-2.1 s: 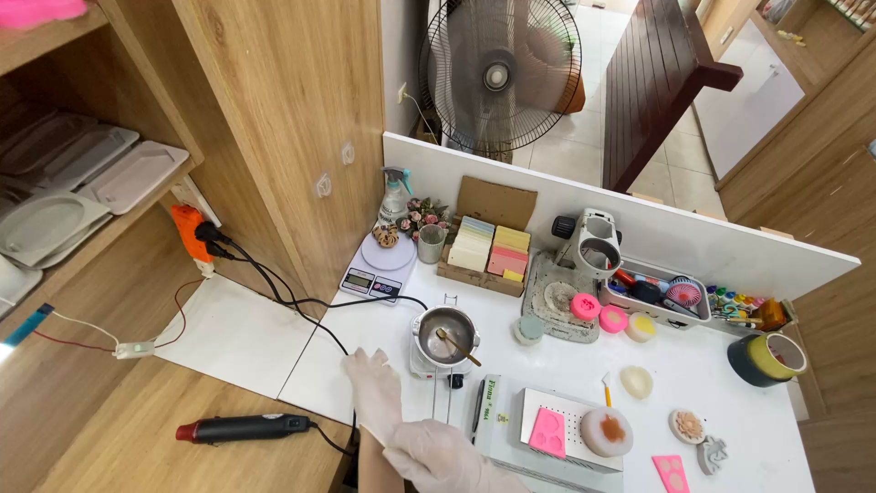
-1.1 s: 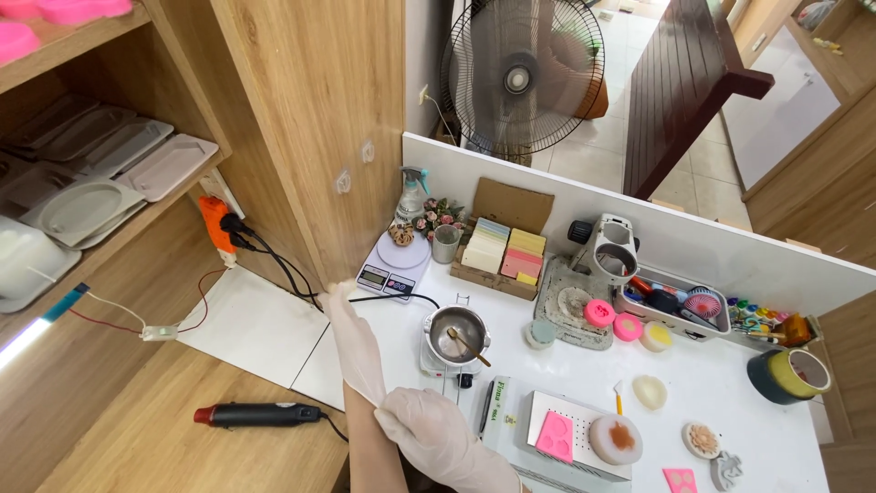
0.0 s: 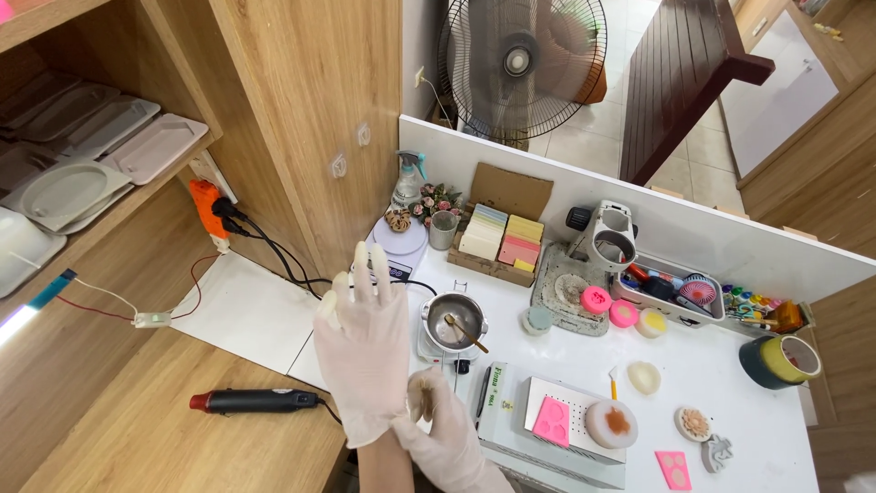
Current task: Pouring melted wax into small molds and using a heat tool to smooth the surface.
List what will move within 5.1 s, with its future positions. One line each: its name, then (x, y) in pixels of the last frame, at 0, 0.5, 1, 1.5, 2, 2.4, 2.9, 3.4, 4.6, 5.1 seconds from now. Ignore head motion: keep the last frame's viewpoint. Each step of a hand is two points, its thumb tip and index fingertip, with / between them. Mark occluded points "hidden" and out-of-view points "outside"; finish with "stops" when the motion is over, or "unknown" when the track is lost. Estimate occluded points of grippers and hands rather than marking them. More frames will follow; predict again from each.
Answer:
left hand: (348, 291)/(364, 264) (396, 327)/(388, 319) (339, 340)/(324, 307) (314, 332)/(333, 293) (344, 317)/(350, 292) (363, 316)/(367, 291) (344, 319)/(378, 282) (332, 325)/(384, 313) (320, 315)/(304, 288) (296, 346)/(348, 287)
right hand: (397, 418)/(413, 404) (396, 413)/(402, 400) (401, 390)/(401, 406) (410, 424)/(408, 399) (427, 404)/(415, 384) (424, 384)/(437, 358) (410, 414)/(421, 404) (406, 436)/(423, 432) outside (362, 469)/(351, 447)

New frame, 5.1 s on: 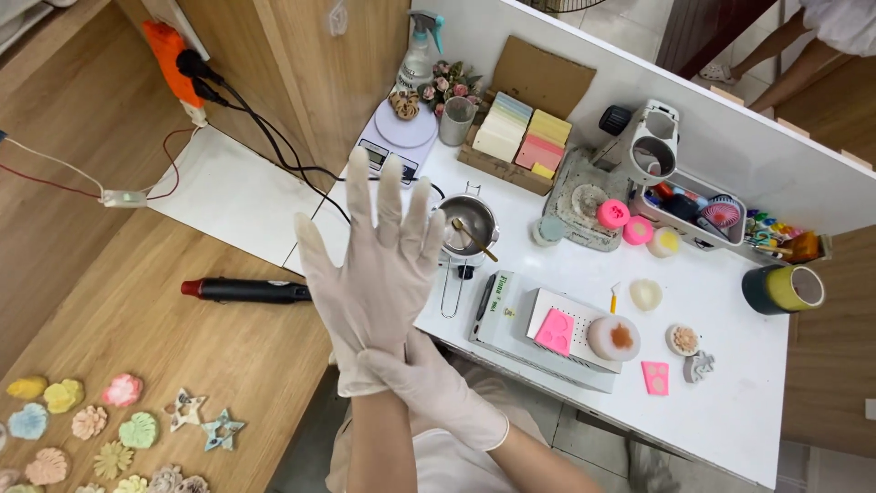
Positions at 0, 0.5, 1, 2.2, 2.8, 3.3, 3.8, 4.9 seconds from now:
small steel melting pot with wire handle: (465, 226) (465, 226) (470, 218) (522, 222) (536, 246) (534, 259) (536, 249) (545, 260)
small long-handled gold spoon: (475, 240) (475, 240) (475, 240) (525, 244) (539, 268) (573, 260) (580, 267) (568, 302)
left hand: (296, 221)/(358, 156) (395, 240)/(407, 241) (446, 279)/(465, 289) (483, 290)/(480, 320) (497, 314)/(493, 343) (502, 331)/(496, 347) (499, 325)/(490, 338) (505, 331)/(492, 340)
right hand: (368, 355)/(354, 333) (520, 354)/(512, 343) (545, 338)/(555, 285) (516, 273)/(532, 246) (542, 284)/(541, 275) (597, 266)/(581, 263) (629, 283)/(603, 281) (616, 313)/(596, 306)

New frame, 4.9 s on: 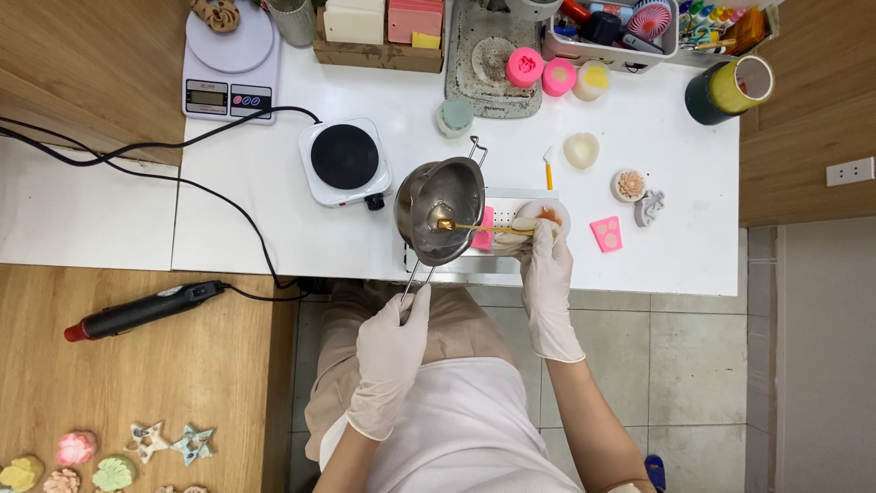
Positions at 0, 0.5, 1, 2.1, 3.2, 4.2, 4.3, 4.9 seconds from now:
small long-handled gold spoon: (493, 229) (527, 230) (518, 232) (488, 221) (524, 226) (532, 230) (533, 229) (489, 227)
right hand: (547, 224)/(526, 219) (586, 231)/(557, 229) (554, 239)/(538, 236) (536, 222)/(511, 222) (573, 224)/(549, 224) (577, 230)/(554, 232) (582, 229)/(557, 229) (535, 222)/(517, 220)

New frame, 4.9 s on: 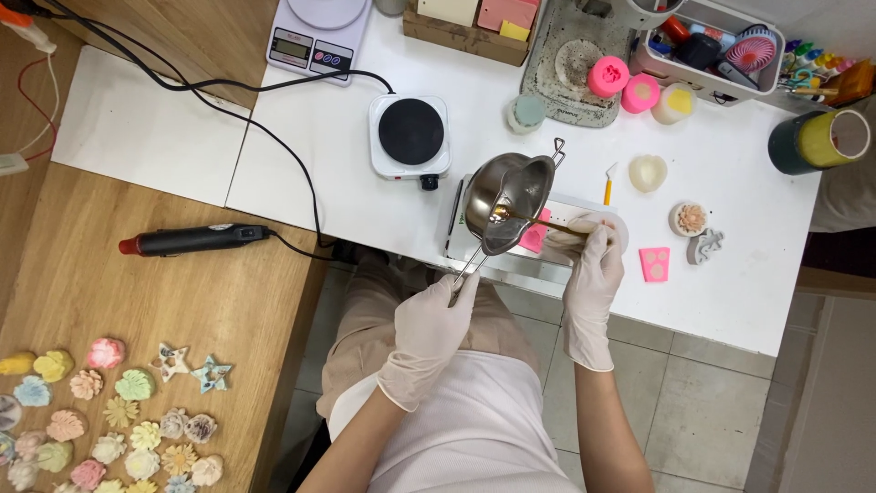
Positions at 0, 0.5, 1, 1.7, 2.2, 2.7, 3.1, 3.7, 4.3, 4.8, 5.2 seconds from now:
small steel melting pot with wire handle: (509, 203) (504, 199) (492, 196) (493, 201) (493, 202) (493, 202) (492, 204) (493, 204) (494, 204) (503, 206) (508, 206)
small long-handled gold spoon: (545, 225) (564, 227) (590, 241) (583, 241) (583, 240) (599, 244) (585, 240) (583, 239) (597, 242) (550, 230) (553, 230)
right hand: (602, 231)/(582, 225) (629, 234)/(600, 228) (648, 250)/(619, 244) (623, 254)/(605, 246) (621, 251)/(605, 243) (639, 256)/(622, 247) (616, 253)/(603, 246) (611, 254)/(601, 246) (637, 255)/(621, 248) (608, 241)/(587, 234) (601, 240)/(578, 235)

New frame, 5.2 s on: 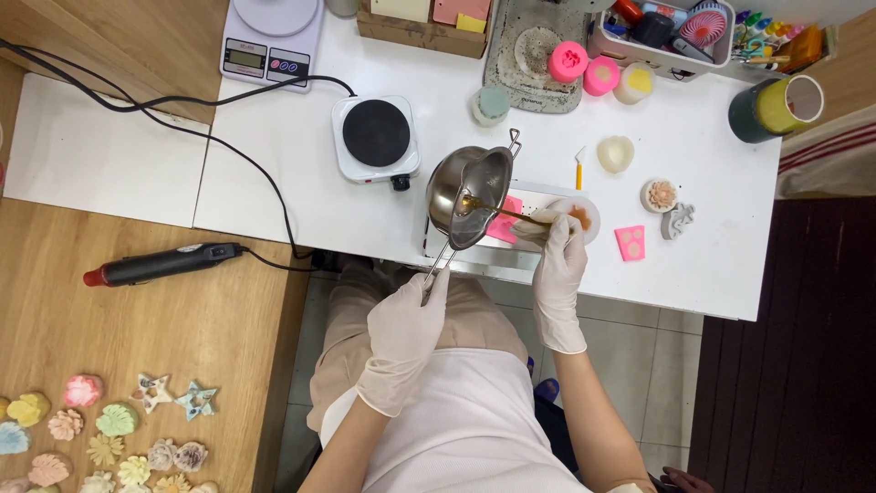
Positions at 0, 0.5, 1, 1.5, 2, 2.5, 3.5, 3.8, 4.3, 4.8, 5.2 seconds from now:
small steel melting pot with wire handle: (469, 196) (467, 194) (455, 187) stops
small long-handled gold spoon: (517, 215) (520, 217) (539, 231) (541, 231) (540, 236) (545, 226) (537, 222) (544, 229) stops
left hand: (446, 277)/(431, 287) (442, 274)/(430, 285) (434, 267)/(420, 282) stops
right hand: (563, 220)/(543, 218) (574, 218)/(548, 219) (598, 232)/(574, 232) (596, 233)/(574, 234) (576, 244)/(562, 240) (596, 230)/(574, 227) (594, 225)/(570, 224) (594, 234)/(574, 233) (573, 239)/(560, 236) stops

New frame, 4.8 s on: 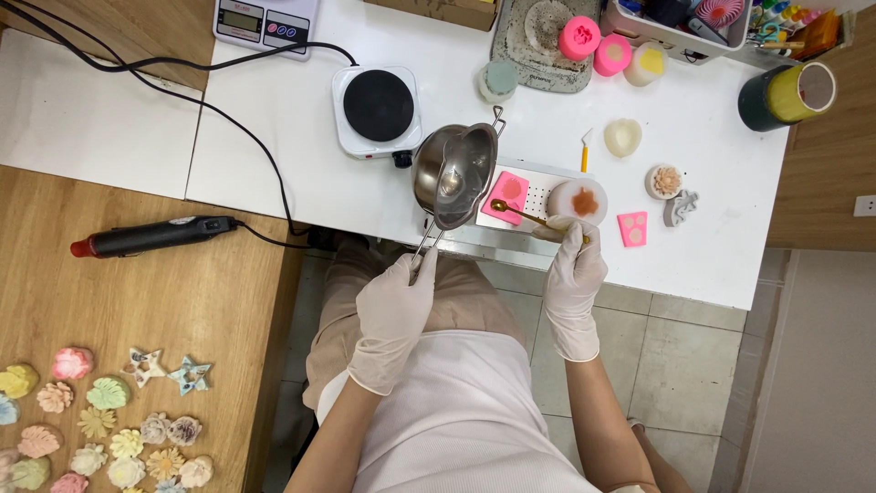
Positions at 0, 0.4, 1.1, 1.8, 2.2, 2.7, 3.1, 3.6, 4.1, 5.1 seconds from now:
small steel melting pot with wire handle: (454, 175) (455, 174) (453, 175) (462, 178) (464, 181) (448, 171) (450, 173) (453, 176) (454, 175) (480, 173)
small long-handled gold spoon: (539, 220) (540, 221) (543, 222) (512, 202) (510, 202) (549, 214) (542, 219) (540, 221) (551, 219) (519, 199)
right hand: (573, 226)/(561, 225) (574, 226)/(561, 223) (576, 225)/(564, 224) (562, 209)/(542, 207) (557, 204)/(540, 202) (606, 218)/(581, 217) (584, 224)/(567, 222) (577, 227)/(563, 224) (593, 225)/(576, 224) (567, 197)/(542, 199)

